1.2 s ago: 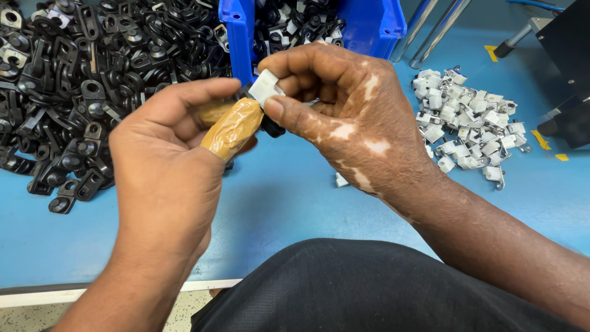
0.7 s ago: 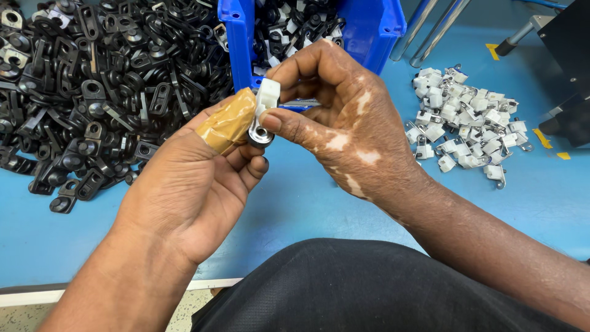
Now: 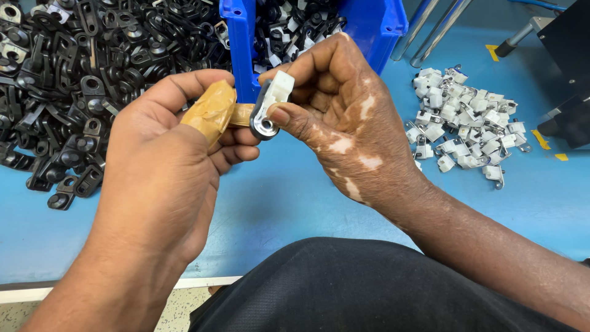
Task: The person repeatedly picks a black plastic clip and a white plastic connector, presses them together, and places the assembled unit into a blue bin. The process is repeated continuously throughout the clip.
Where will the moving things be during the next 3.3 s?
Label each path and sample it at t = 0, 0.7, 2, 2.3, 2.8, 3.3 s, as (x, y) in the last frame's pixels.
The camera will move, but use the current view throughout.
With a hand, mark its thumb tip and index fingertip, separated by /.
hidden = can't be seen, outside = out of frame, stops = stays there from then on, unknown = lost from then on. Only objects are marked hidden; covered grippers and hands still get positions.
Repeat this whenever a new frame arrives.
white plastic connector with metal tab: (277, 93) (279, 93) (301, 84) (299, 88) (307, 87) (307, 95)
black plastic clip: (260, 121) (263, 127) (270, 105) (275, 114) (272, 97) (278, 105)
left hand: (226, 125)/(238, 81) (242, 141)/(242, 90) (246, 118)/(246, 83) (261, 113)/(255, 92) (247, 110)/(246, 78) (257, 123)/(250, 85)
right hand: (268, 112)/(288, 79) (273, 117)/(296, 81) (293, 110)/(319, 78) (283, 110)/(308, 70) (279, 111)/(288, 80) (279, 114)/(288, 93)

